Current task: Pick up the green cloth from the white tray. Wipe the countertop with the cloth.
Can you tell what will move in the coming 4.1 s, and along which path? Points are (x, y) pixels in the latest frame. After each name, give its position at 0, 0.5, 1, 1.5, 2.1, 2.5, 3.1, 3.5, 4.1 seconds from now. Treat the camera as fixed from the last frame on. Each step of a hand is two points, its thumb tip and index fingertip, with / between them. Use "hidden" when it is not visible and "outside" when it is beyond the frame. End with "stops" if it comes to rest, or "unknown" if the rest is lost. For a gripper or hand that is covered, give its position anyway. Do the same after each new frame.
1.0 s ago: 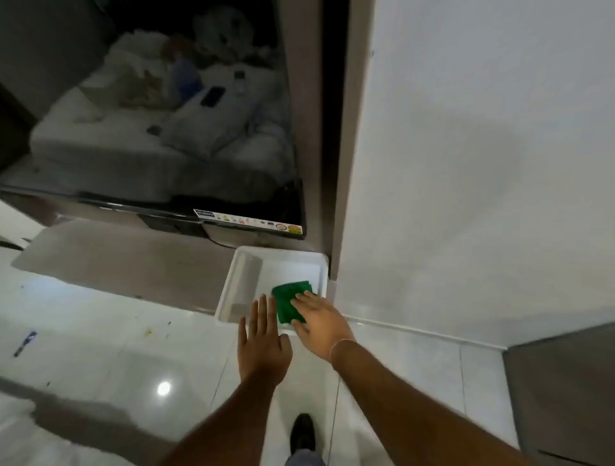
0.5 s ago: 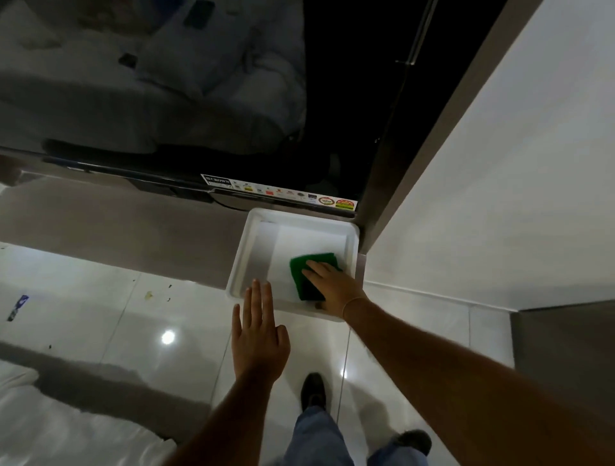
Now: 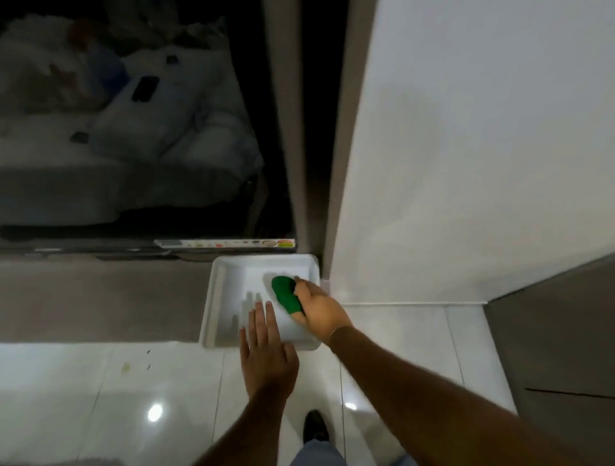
green cloth: (286, 293) (503, 325) outside outside outside outside outside outside outside
left hand: (285, 344)/(269, 307) (483, 340)/(475, 297) outside outside outside outside outside outside outside
right hand: (291, 309)/(296, 281) (499, 345)/(510, 322) outside outside outside outside outside outside outside

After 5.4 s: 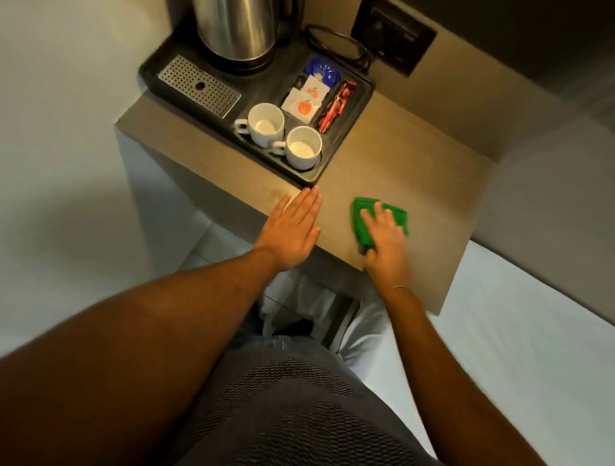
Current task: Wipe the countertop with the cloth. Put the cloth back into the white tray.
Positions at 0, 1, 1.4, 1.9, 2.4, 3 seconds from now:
green cloth: (379, 222) (451, 259) (418, 179) (314, 218) (129, 262) outside
left hand: (317, 226)/(316, 193) (319, 225)/(317, 192) (315, 231)/(318, 195) (270, 235)/(273, 192) (94, 326)/(49, 296) outside
right hand: (376, 250)/(369, 211) (434, 278)/(445, 246) (403, 201)/(403, 167) (306, 244)/(301, 205) (143, 283)/(113, 256) outside

